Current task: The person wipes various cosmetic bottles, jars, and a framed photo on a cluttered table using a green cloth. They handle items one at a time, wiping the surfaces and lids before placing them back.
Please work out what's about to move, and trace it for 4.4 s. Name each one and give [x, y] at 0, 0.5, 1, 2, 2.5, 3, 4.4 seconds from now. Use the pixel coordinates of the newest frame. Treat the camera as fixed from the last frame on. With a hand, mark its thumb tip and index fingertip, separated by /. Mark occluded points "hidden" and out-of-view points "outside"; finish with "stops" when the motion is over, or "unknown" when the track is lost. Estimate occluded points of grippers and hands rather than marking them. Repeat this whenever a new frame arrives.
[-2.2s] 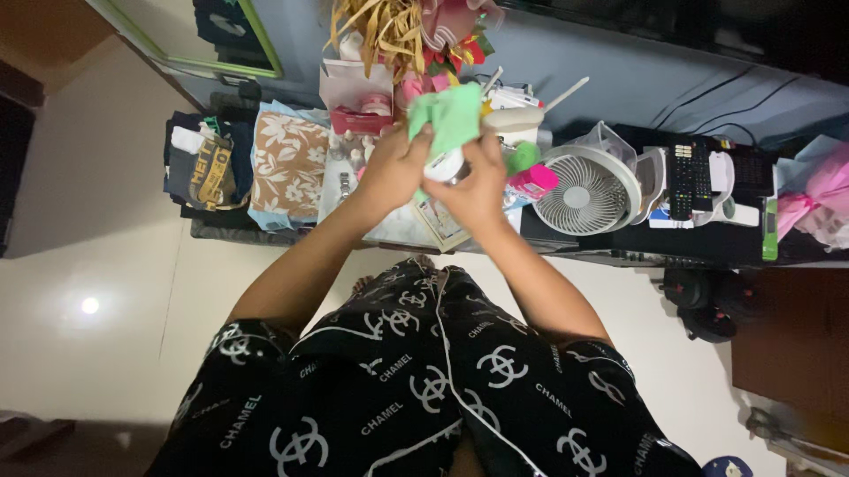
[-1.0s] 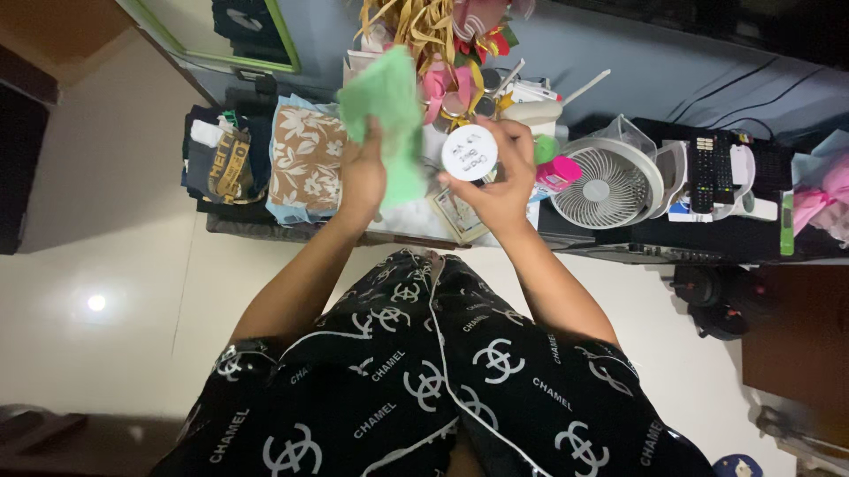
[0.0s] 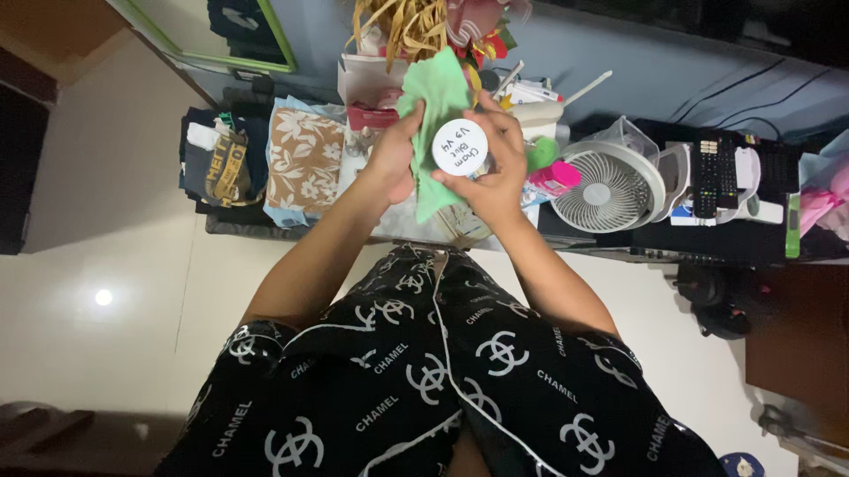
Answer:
green cloth: [435, 113] [437, 133] [413, 89] [386, 135] [404, 160] [393, 217] [398, 151]
white jar with handwritten lid: [460, 148] [453, 167] [465, 150] [459, 153] [442, 171] [423, 191] [423, 170]
left hand: [419, 104]/[452, 108] [436, 115]/[453, 124] [399, 100]/[420, 102] [388, 139]/[403, 149] [466, 196]/[455, 153] [416, 155]/[432, 168] [372, 120]/[404, 126]
right hand: [432, 174]/[465, 115] [437, 183]/[466, 138] [500, 153]/[494, 136] [473, 155]/[490, 140] [451, 196]/[465, 156] [439, 217]/[448, 167] [429, 203]/[454, 161]

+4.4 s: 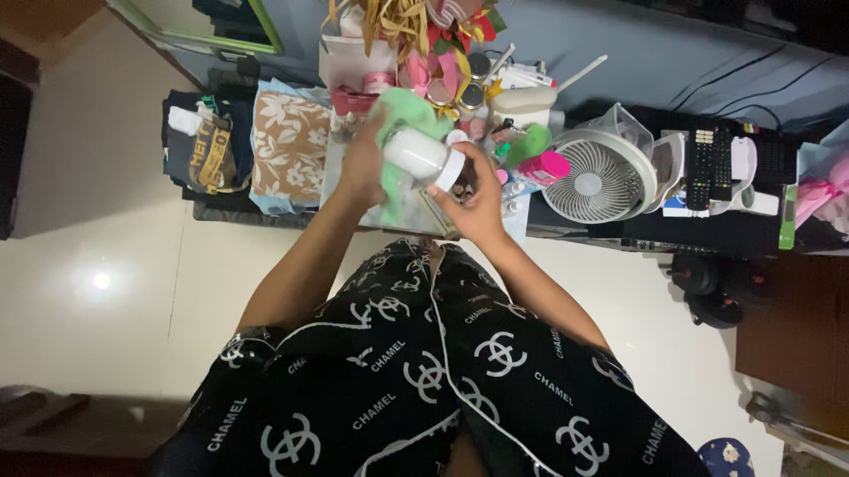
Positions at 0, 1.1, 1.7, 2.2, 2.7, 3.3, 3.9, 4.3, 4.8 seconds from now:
green cloth: [398, 139] [415, 147] [423, 144] [434, 149] [402, 224] [429, 159] [432, 151] [456, 166] [457, 182]
white jar with handwritten lid: [424, 158] [436, 182] [434, 182] [451, 179] [449, 189] [451, 181] [461, 180] [476, 185] [482, 201]
left hand: [372, 107]/[404, 113] [407, 149]/[405, 146] [426, 148]/[430, 157] [431, 157]/[440, 172] [439, 158]/[445, 176] [443, 162]/[449, 162] [445, 152]/[447, 156] [466, 176]/[468, 158] [468, 180]/[466, 178]
right hand: [431, 192]/[456, 149] [447, 168]/[460, 151] [410, 199]/[426, 156] [423, 191]/[451, 159] [421, 202]/[446, 163] [416, 204]/[450, 159] [421, 195]/[467, 166] [460, 183]/[502, 147] [474, 196]/[494, 163]

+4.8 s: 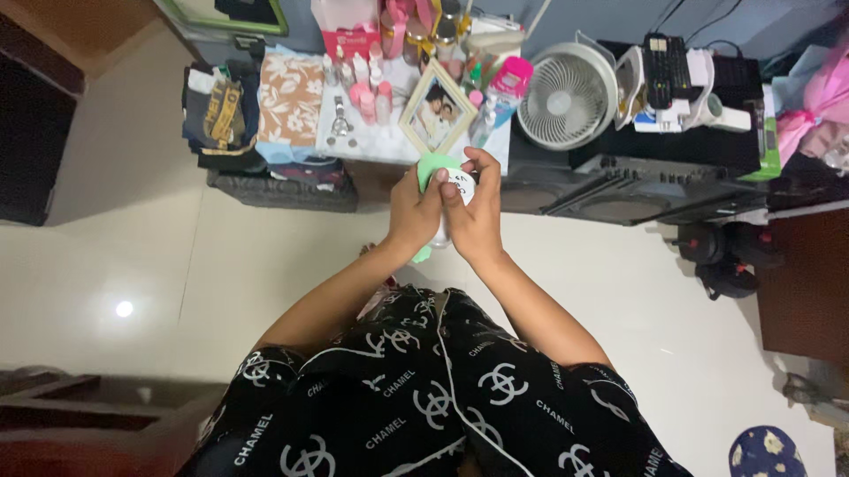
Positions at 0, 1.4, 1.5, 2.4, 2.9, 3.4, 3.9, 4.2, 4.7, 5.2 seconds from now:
green cloth: [432, 172] [453, 170] [451, 172] [439, 185] [433, 199] [456, 186] stops
white jar with handwritten lid: [455, 192] [459, 198] [458, 198] [462, 193] [465, 194] [463, 205] stops
left hand: [442, 170]/[443, 168] [475, 196]/[471, 165] [474, 198]/[465, 168] [453, 173]/[438, 134] [461, 192]/[459, 186] [453, 191]/[453, 181] [457, 200]/[465, 178] [457, 204]/[470, 175] [466, 204]/[471, 176] [462, 199]/[466, 172]
right hand: [443, 186]/[470, 152] [412, 232]/[489, 159] [412, 235]/[485, 158] [432, 217]/[473, 160] [442, 212]/[480, 159] [434, 219]/[471, 165] [432, 217]/[471, 171] [434, 218]/[468, 176] [437, 222]/[475, 174] [436, 217]/[474, 167]

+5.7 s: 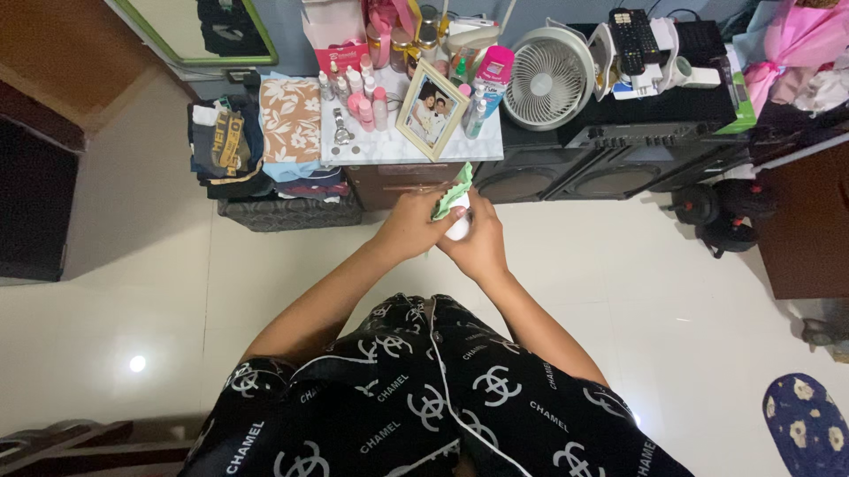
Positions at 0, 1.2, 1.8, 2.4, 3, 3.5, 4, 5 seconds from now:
green cloth: [452, 193] [449, 189] [415, 180] [438, 239] [445, 255] [448, 271] [432, 267] [402, 201]
white jar with handwritten lid: [458, 219] [448, 218] [460, 203] [470, 218] [465, 216] [477, 236] [467, 243] [450, 183]
left hand: [462, 210]/[459, 188] [453, 203]/[450, 194] [397, 164]/[410, 163] [449, 203]/[462, 208] [444, 196]/[469, 208] [449, 214]/[469, 222] [438, 221]/[451, 232] [401, 175]/[404, 171]
right hand: [436, 232]/[465, 184] [428, 235]/[453, 197] [428, 217]/[471, 174] [437, 228]/[477, 199] [444, 236]/[478, 189] [475, 253]/[493, 209] [470, 262]/[475, 219] [452, 204]/[469, 157]

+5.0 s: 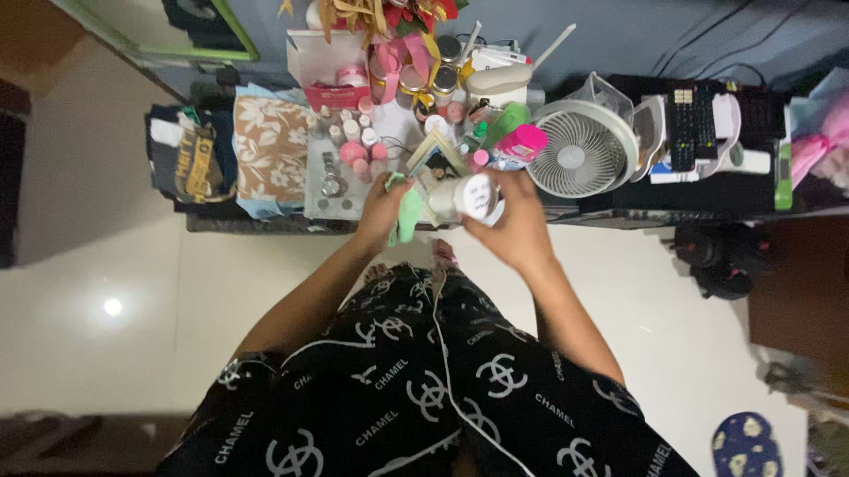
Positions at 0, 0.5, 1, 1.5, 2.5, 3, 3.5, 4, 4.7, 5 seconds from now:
green cloth: [405, 209] [404, 171] [418, 174] [422, 163] [491, 53] [488, 59] [453, 87] [418, 114] [410, 118] [408, 117]
white jar with handwritten lid: [464, 197] [487, 76] [527, 40] [544, 22] outside [521, 9] [498, 22] stops
glass jar with metal lid and yellow ribbon: [411, 83] [411, 83] [411, 83] [411, 83] [411, 83] [411, 83] [411, 83] [483, 33] [459, 44] [455, 43]
left hand: [407, 183]/[408, 178] [398, 157]/[392, 139] [407, 154]/[404, 145] [413, 145]/[409, 136] [488, 43]/[462, 28] [486, 47]/[464, 29] [441, 71]/[430, 64] [398, 101]/[392, 93] stops
right hand: [465, 219]/[485, 171] [492, 96]/[498, 47] [530, 56]/[542, 12] [549, 37]/outside [525, 12]/outside [526, 17]/outside [555, 18]/[555, 10] [467, 72]/[470, 55] [448, 48]/[458, 40] [448, 90]/[451, 48]

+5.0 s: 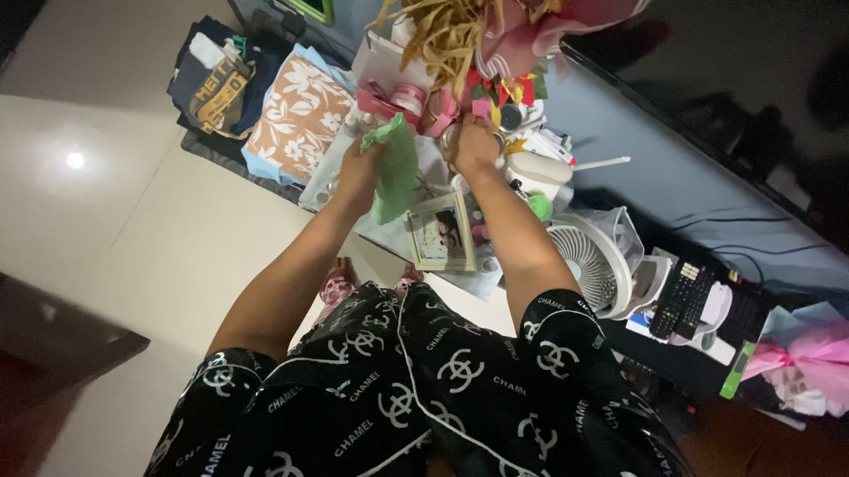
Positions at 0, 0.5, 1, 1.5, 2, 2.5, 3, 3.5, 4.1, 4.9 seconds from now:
green cloth: [393, 167] [394, 161] [397, 171] [389, 273] [410, 217] [401, 234] [406, 243] [432, 236] [415, 249] [403, 254]
glass jar with metal lid and yellow ribbon: [454, 138] [446, 141] [442, 184] [417, 232] hidden hidden hidden [436, 270] [436, 269] [444, 254]
left hand: [383, 145]/[388, 135] [384, 141]/[389, 131] [388, 147]/[411, 140] [381, 205]/[402, 202] [405, 280]/[426, 275] [426, 271]/[432, 219] [433, 266]/[431, 236] [419, 221]/[441, 217] [406, 230]/[415, 219] [406, 255]/[435, 250]
right hand: [448, 154]/[469, 119] [434, 157]/[462, 125] [431, 199]/[462, 167] [378, 250]/[410, 220] [402, 256]/[417, 230] [423, 245]/[418, 225] [399, 263]/[411, 244] [408, 281]/[443, 252] [398, 293]/[413, 265] [416, 289]/[422, 262]

